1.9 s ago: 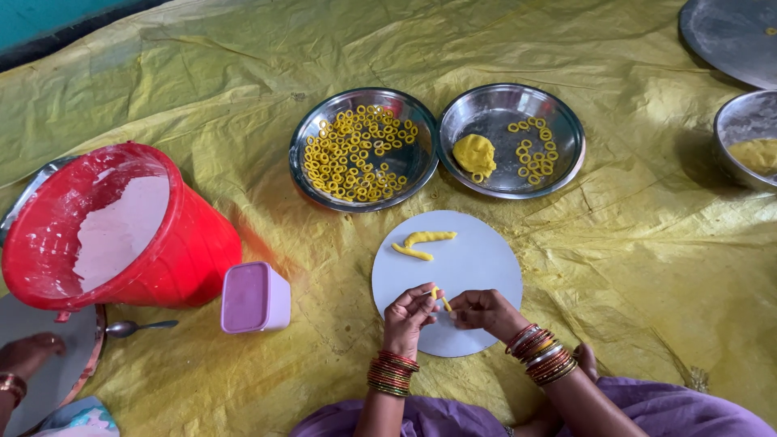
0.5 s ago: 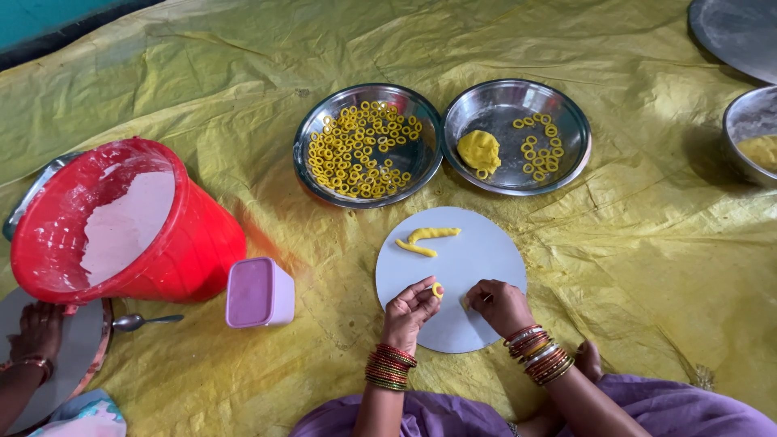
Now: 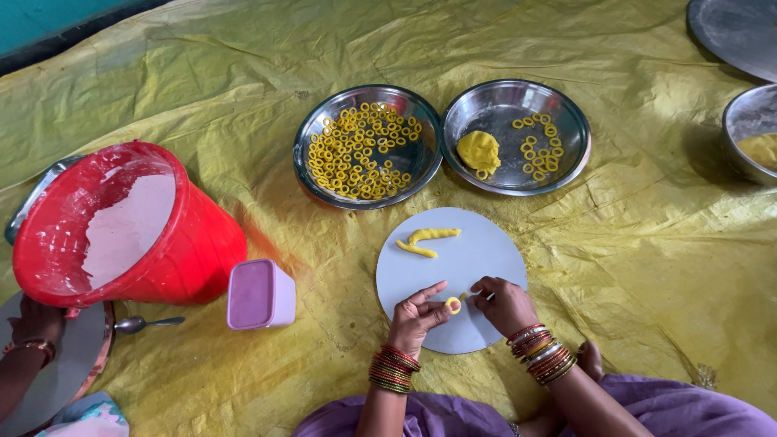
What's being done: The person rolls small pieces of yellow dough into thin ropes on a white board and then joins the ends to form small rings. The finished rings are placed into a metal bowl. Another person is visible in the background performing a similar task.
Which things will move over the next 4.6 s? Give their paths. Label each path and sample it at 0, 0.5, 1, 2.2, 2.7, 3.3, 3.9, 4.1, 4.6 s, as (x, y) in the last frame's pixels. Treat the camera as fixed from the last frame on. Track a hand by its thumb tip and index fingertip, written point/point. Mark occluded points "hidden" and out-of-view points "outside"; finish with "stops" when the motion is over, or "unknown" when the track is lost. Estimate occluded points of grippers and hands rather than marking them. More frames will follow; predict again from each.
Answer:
steel plate with dough lump and rings: (516, 137) (516, 137) (516, 137) (516, 137) (516, 137) (516, 137) (533, 157) (553, 185) (576, 213)
small yellow dough ring: (453, 305) (451, 306) (454, 300) (487, 174) (485, 175) hidden hidden hidden hidden
left hand: (450, 309)/(446, 285) (447, 306)/(447, 284) (445, 305)/(445, 279) (437, 330)/(415, 288) (436, 332)/(414, 290) (435, 332)/(413, 289) (430, 325)/(412, 286) (428, 326)/(410, 286) (434, 323)/(411, 289)
right hand: (475, 299)/(476, 290) (463, 295)/(454, 295) (466, 294)/(456, 300) (488, 188)/(484, 175) (494, 184)/(484, 175) (518, 159)/(510, 161) (545, 218)/(549, 212) (564, 253)/(555, 246) (632, 224)/(627, 221)

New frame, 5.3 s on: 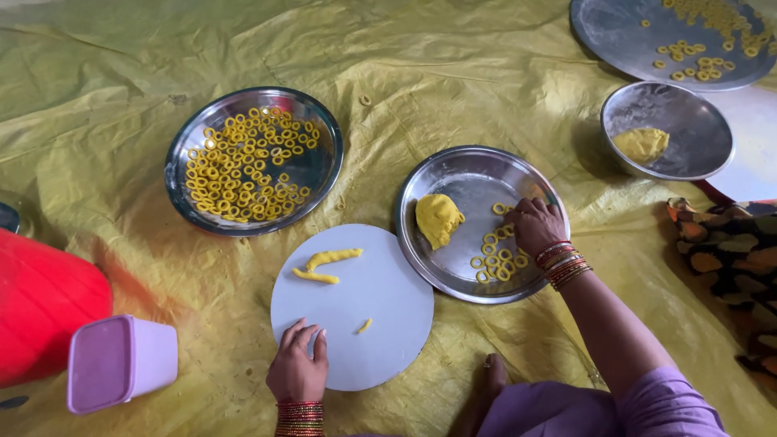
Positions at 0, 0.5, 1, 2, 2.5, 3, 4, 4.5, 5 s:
right hand: (515, 230)/(504, 222) (517, 241)/(499, 227) (538, 238)/(527, 225) (525, 206)/(524, 205) (546, 223)/(534, 217) (534, 236)/(528, 217) (531, 242)/(514, 237) (527, 240)/(515, 232) (508, 259)/(509, 244)

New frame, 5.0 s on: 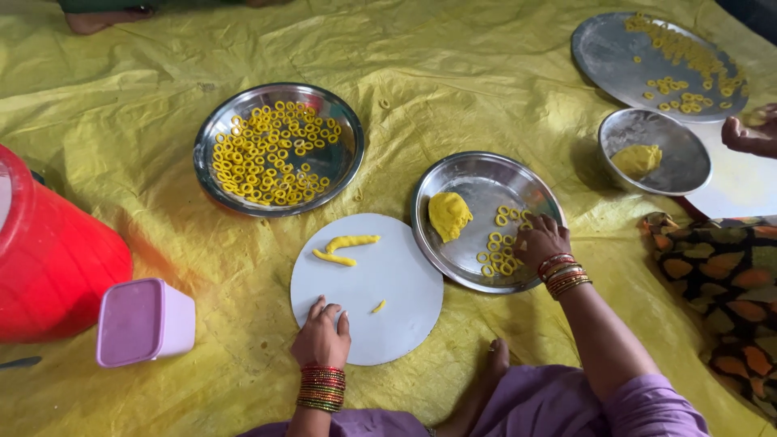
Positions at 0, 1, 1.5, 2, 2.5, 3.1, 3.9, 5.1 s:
right hand: (514, 255)/(515, 241) (526, 235)/(528, 229) (537, 226)/(530, 219) (525, 235)/(519, 230) (528, 231)/(512, 222) (527, 233)/(513, 222) (518, 236)/(504, 226) (503, 234)/(502, 229)

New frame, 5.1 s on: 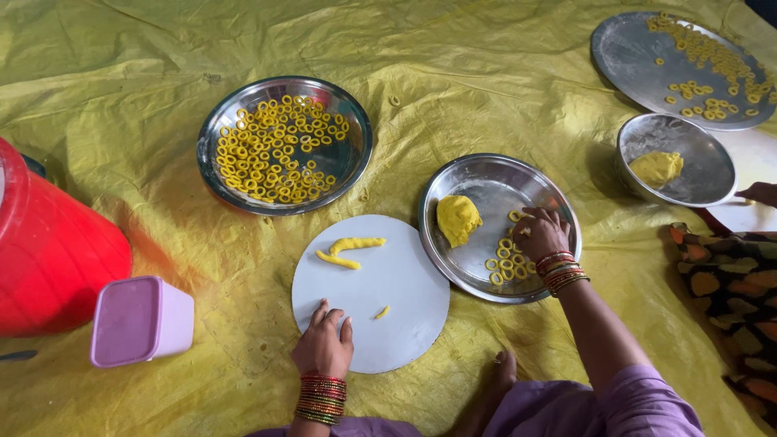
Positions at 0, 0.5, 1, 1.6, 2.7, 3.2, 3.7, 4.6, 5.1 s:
right hand: (514, 239)/(514, 233) (517, 237)/(514, 232) (530, 244)/(515, 216) (536, 236)/(530, 222) (550, 240)/(537, 216) (534, 234)/(536, 224) (530, 232)/(535, 222) (529, 229)/(528, 225) (553, 227)/(551, 213)

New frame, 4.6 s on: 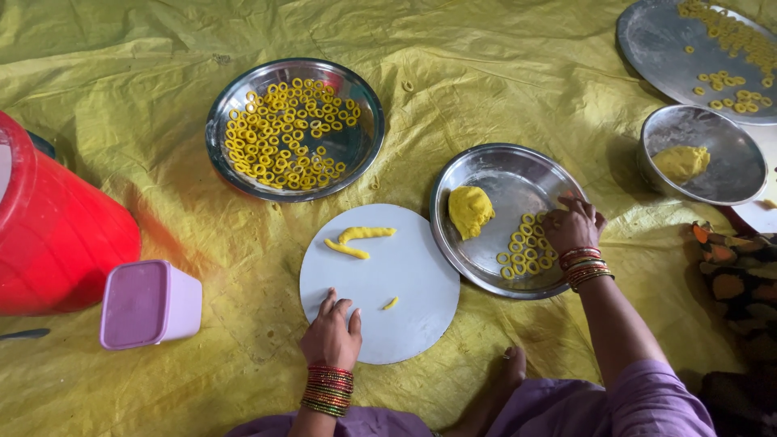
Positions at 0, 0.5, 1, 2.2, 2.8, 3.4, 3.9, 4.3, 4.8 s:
right hand: (549, 221)/(548, 217) (575, 221)/(573, 206) (567, 222)/(568, 214) (555, 234)/(564, 221) (561, 234)/(559, 232) (553, 244)/(554, 239) (579, 221)/(573, 214) (569, 226)/(568, 213) (574, 220)/(569, 209)

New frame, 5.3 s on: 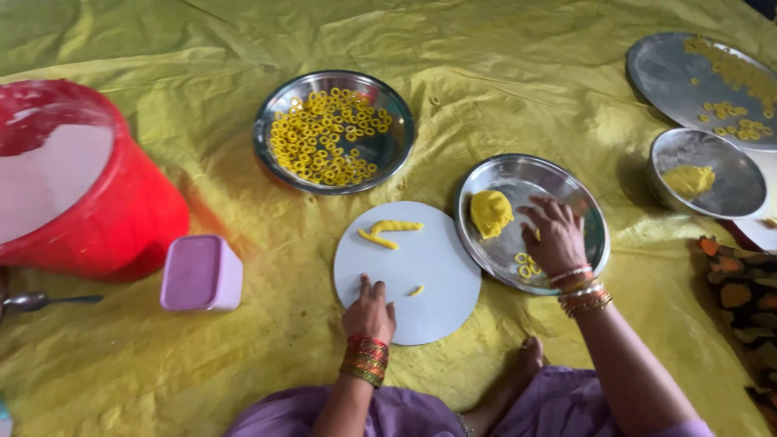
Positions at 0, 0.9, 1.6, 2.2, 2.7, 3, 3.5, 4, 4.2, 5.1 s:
steel plate with dough lump and rings: (532, 223) (532, 223) (532, 223) (532, 223) (532, 223) (532, 223) (532, 223) (546, 234) stops
round white board: (407, 273) (407, 273) (407, 273) (407, 273) (407, 273) (407, 273) (407, 273) (425, 278) (424, 272) (422, 278)
small yellow dough piece: (416, 290) (416, 290) (416, 290) (416, 290) (429, 280) (430, 283) (441, 295) stops
short yellow dough rope: (378, 240) (378, 240) (426, 306) (410, 328) (448, 274) stops
left hand: (391, 305)/(379, 287) (394, 310)/(388, 285) (427, 303)/(429, 296) (409, 317)/(411, 313) (397, 286)/(381, 265) (400, 285)/(392, 267) (424, 314)/(427, 298) (371, 312)/(351, 294) (357, 295)/(336, 279) (369, 294)/(345, 267)
right hand: (525, 230)/(521, 213) (413, 281)/(412, 266) (441, 306)/(440, 292) (439, 303)/(441, 296) (431, 290)/(428, 278) (433, 292)/(427, 281) (474, 298)/(469, 278) (532, 279)/(547, 264) (499, 276)/(534, 263) (463, 258)/(467, 240)

